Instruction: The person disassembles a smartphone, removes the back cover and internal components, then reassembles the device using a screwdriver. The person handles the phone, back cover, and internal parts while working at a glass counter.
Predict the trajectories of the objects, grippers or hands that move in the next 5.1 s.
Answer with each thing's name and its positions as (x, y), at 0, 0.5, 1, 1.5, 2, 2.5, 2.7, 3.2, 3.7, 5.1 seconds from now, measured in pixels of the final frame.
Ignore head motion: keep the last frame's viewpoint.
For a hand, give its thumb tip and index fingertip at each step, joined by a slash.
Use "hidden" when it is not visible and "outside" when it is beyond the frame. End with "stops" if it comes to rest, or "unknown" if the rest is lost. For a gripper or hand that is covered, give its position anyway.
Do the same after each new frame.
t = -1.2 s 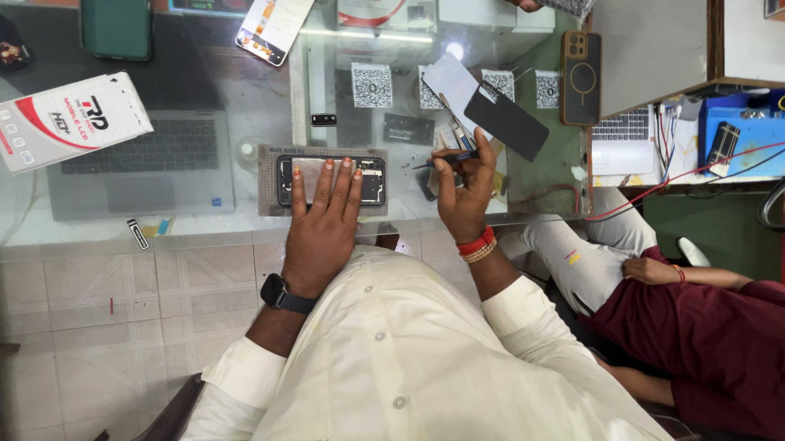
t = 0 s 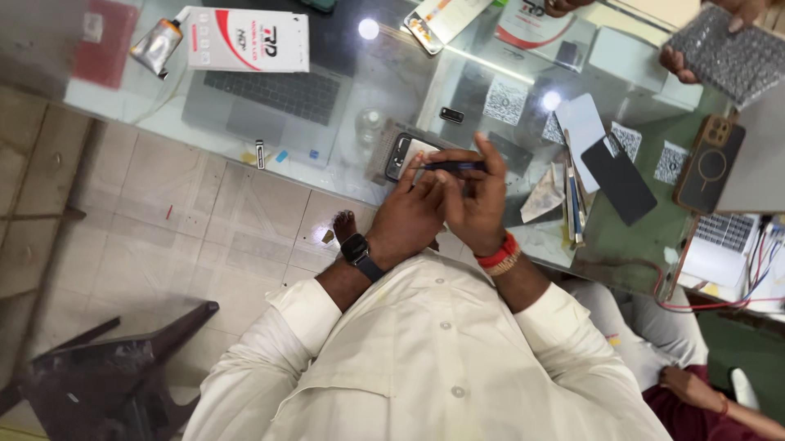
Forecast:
dark precision screwdriver: (451, 165) (426, 152) (429, 155) (426, 154) hidden hidden hidden hidden hidden (557, 200)
left hand: (442, 221)/(452, 183) (446, 238)/(450, 200) (449, 237)/(450, 198) (451, 226)/(450, 194) (447, 217)/(447, 189) (452, 243)/(453, 192) (455, 231)/(457, 195) (450, 244)/(450, 206) (450, 240)/(456, 197) (456, 248)/(460, 178)
right hand: (443, 174)/(479, 132) (419, 161)/(438, 121) (418, 160)/(434, 121) (415, 160)/(428, 117) (392, 154)/(388, 111) (403, 150)/(396, 108) (397, 153)/(392, 113) (394, 151)/(386, 118) (393, 157)/(381, 118) (538, 198)/(587, 183)

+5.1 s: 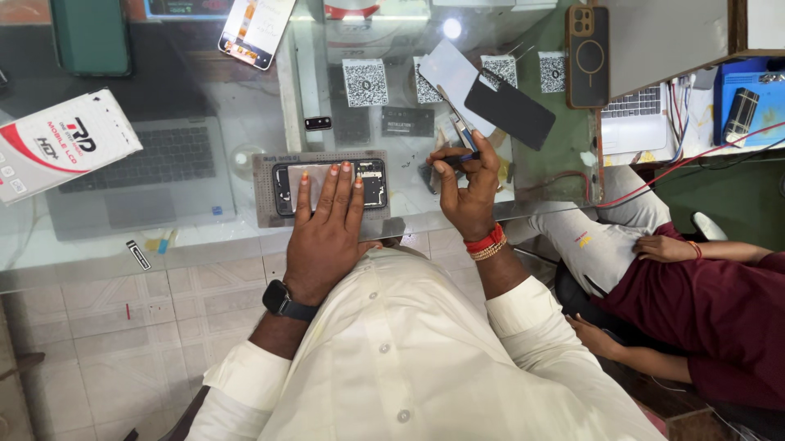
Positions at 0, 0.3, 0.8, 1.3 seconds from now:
dark precision screwdriver: (456, 159) (456, 158) (347, 153) (317, 149)
left hand: (386, 247)/(357, 179) (384, 252)/(358, 181) (312, 238)/(292, 221) (316, 237)/(291, 214)
right hand: (440, 163)/(474, 132) (442, 162)/(478, 131) (333, 166)/(354, 111) (300, 162)/(315, 103)

